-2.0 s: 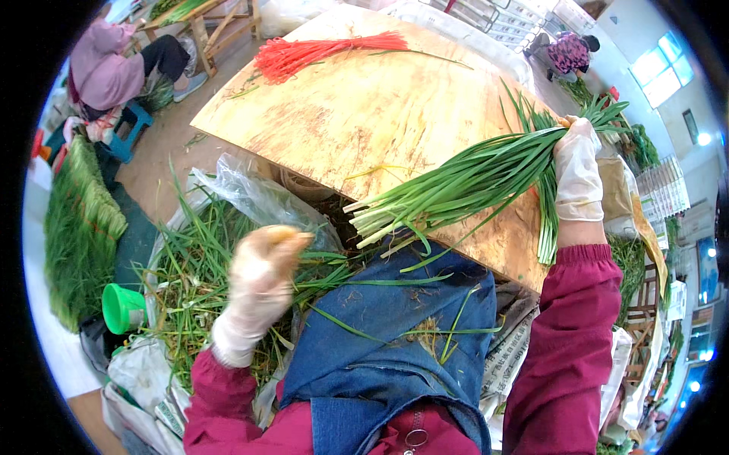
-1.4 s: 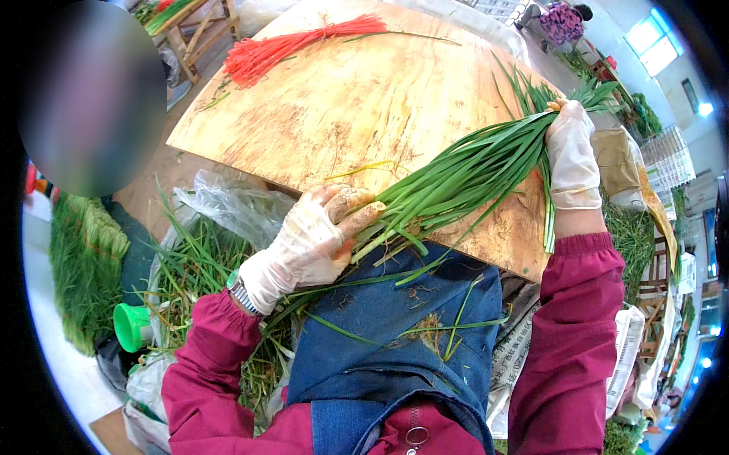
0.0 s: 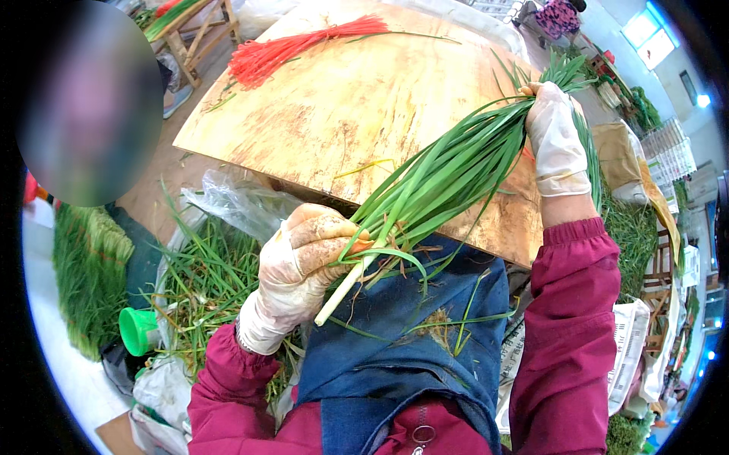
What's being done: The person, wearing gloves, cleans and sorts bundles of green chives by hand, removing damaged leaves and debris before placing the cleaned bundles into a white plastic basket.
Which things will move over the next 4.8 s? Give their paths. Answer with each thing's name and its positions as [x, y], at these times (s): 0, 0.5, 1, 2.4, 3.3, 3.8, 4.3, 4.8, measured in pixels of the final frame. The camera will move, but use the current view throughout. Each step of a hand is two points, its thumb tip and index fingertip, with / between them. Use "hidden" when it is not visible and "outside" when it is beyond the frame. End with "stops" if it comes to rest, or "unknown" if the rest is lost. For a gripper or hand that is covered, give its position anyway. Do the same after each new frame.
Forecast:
bunch of green chives: [450, 176] [470, 176] [484, 182] [465, 169] stops
left hand: [360, 271]/[365, 244] [382, 255]/[393, 246] [249, 271]/[254, 266] [308, 316]/[304, 301] [394, 248]/[415, 217] [398, 203]/[400, 199] [196, 206]/[211, 219] [427, 256]/[447, 237]
right hand: [535, 89]/[532, 91] [524, 63]/[523, 62] [564, 88]/[560, 88] [338, 310]/[337, 312] [556, 258]/[537, 245] [498, 239]/[484, 238] [462, 196]/[463, 211] [449, 238]/[453, 240]

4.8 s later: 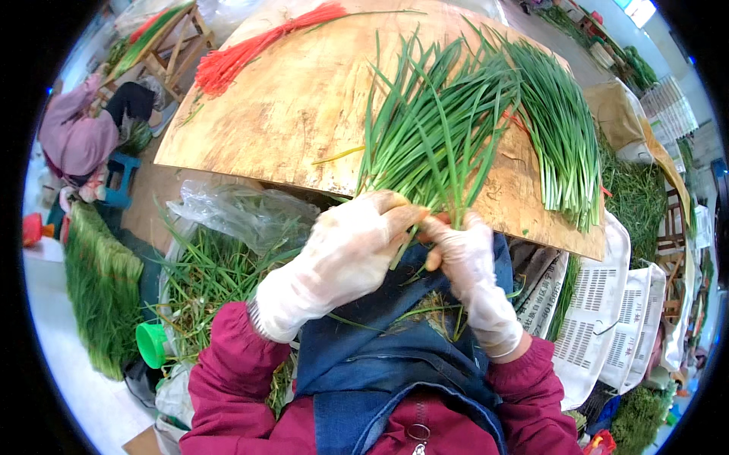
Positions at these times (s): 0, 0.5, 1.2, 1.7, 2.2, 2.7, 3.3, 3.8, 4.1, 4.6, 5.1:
bunch of green chives: [433, 136] [433, 136] [433, 136] [433, 136] [433, 136] [420, 145] [426, 144] stops
left hand: [395, 236]/[414, 213] [393, 213]/[411, 187] [224, 293]/[211, 260] [467, 227]/[467, 225] [177, 267]/[181, 262] [376, 247]/[368, 233] [376, 285]/[371, 266] [429, 233]/[426, 233] [352, 332]/[344, 330] [374, 256]/[373, 247] [394, 229]/[393, 235]
right hand: [424, 214]/[431, 216] [464, 228]/[455, 223] [516, 234]/[501, 224] [516, 245]/[498, 235] [495, 250]/[479, 242] [416, 222]/[404, 232] [454, 217]/[438, 231] [439, 211]/[429, 222] [451, 209]/[434, 214] [428, 211]/[416, 223] [405, 215]/[396, 223]

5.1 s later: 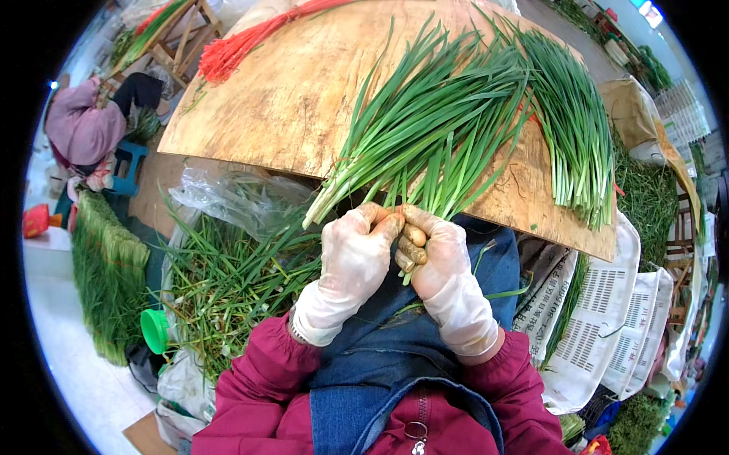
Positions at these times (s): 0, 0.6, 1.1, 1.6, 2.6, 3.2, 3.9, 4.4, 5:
bunch of green chives: [433, 131] [430, 129] [442, 131] [435, 131] [433, 120] [429, 113] [432, 133] [432, 138] [445, 146]
left hand: [397, 219]/[397, 225] [325, 256]/[329, 244] [400, 219]/[404, 210] [268, 283]/[263, 269] [231, 253]/[230, 253] [367, 198]/[357, 188] [294, 145]/[295, 137] [384, 273]/[389, 262] [349, 267]/[342, 220]
right hand: [411, 205]/[401, 212] [442, 208]/[422, 210] [423, 202]/[410, 211] [441, 201]/[422, 208] [372, 198]/[378, 221] [345, 230]/[352, 229] [403, 260]/[406, 244] [420, 265]/[419, 243] [437, 264]/[431, 249]

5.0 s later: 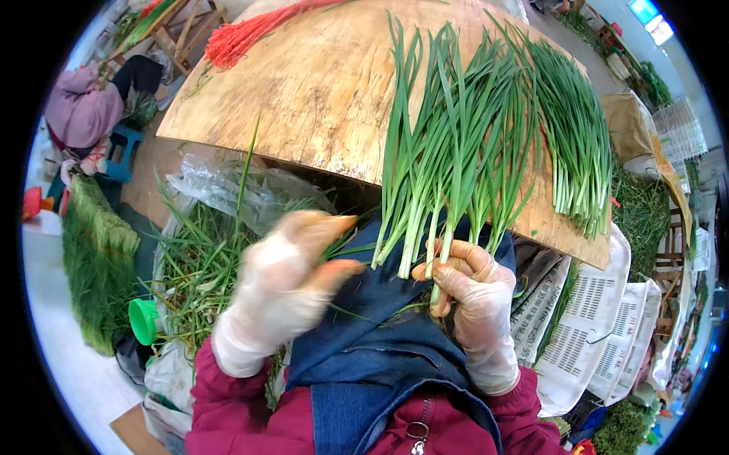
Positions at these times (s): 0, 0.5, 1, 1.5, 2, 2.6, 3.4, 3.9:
bunch of green chives: [450, 148] [458, 147] [452, 149] [456, 155] [463, 152] [465, 154] [474, 157] [453, 153]
left hand: [351, 267]/[347, 218] [430, 172]/[426, 179] [458, 277]/[429, 251] [439, 284]/[436, 271] [400, 230]/[418, 216] [453, 266]/[450, 263] [372, 123]/[370, 115] [313, 265]/[315, 254]
right hand: [438, 266]/[432, 250] [431, 273]/[436, 252] [423, 280]/[442, 247] [457, 241]/[442, 233] [490, 217]/[471, 216] [492, 210]/[462, 204] [492, 256]/[477, 237] [442, 212]/[449, 209]

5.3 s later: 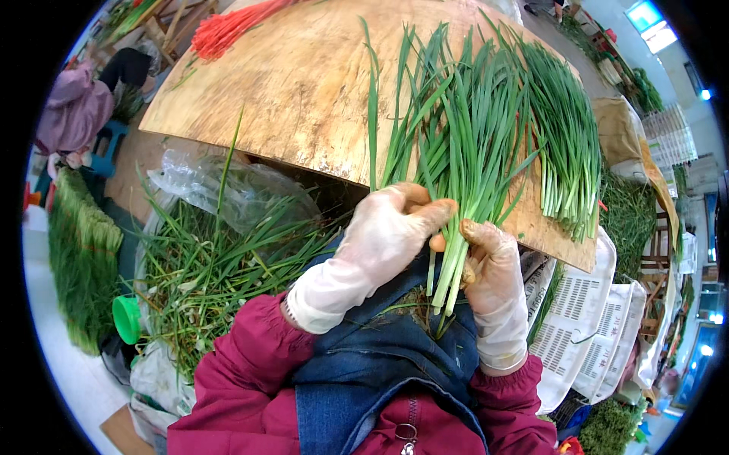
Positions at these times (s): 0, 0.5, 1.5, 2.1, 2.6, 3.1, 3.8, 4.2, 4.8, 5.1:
bunch of green chives: [467, 154] [472, 162] [465, 165] [460, 161] [459, 167] [451, 166] [473, 166] [466, 159] [469, 165] [470, 166]
left hand: [435, 207]/[430, 207] [373, 214]/[386, 230] [455, 226]/[444, 232] [447, 221]/[437, 218] [411, 199]/[415, 199] [414, 212]/[422, 203] [254, 290]/[240, 272] [400, 246]/[398, 245] [420, 259]/[409, 259] [360, 288]/[359, 288]
right hand: [472, 220]/[448, 223] [477, 219]/[448, 215] [463, 212]/[444, 218] [454, 203]/[434, 209] [456, 210]/[442, 218] [442, 214]/[427, 224] [487, 212]/[471, 204] [438, 215]/[442, 211] [445, 215]/[450, 207] [447, 214]/[449, 201]

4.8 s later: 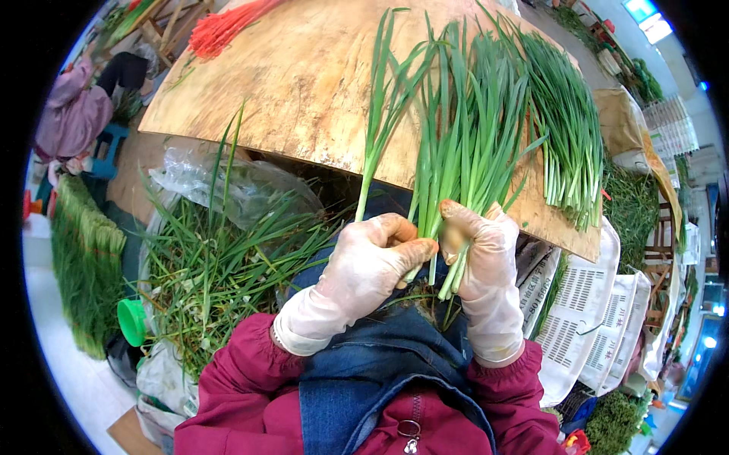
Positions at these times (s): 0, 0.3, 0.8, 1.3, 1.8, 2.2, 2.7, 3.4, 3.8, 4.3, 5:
bunch of green chives: [473, 154] [473, 154] [493, 148] [511, 154] [495, 154] [501, 169] [534, 135] [384, 183] [384, 179] [573, 34] [512, 43]
left hand: [425, 248]/[415, 249] [366, 277]/[365, 278] [323, 232]/[325, 229] [386, 224]/[383, 213] [461, 256]/[463, 224] [450, 200]/[445, 179] [212, 159]/[217, 159] [403, 256]/[400, 245] [403, 260]/[405, 243] [539, 142]/[525, 98] [461, 144]/[458, 119]
right hand: [450, 203]/[455, 195] [452, 202]/[453, 190] [507, 205]/[482, 183] [534, 219]/[517, 207] [490, 220]/[475, 215] [481, 242]/[470, 238] [518, 266]/[465, 191] [369, 318]/[347, 306] [428, 221]/[409, 218] [565, 8]/[549, 3] [440, 71]/[486, 41]

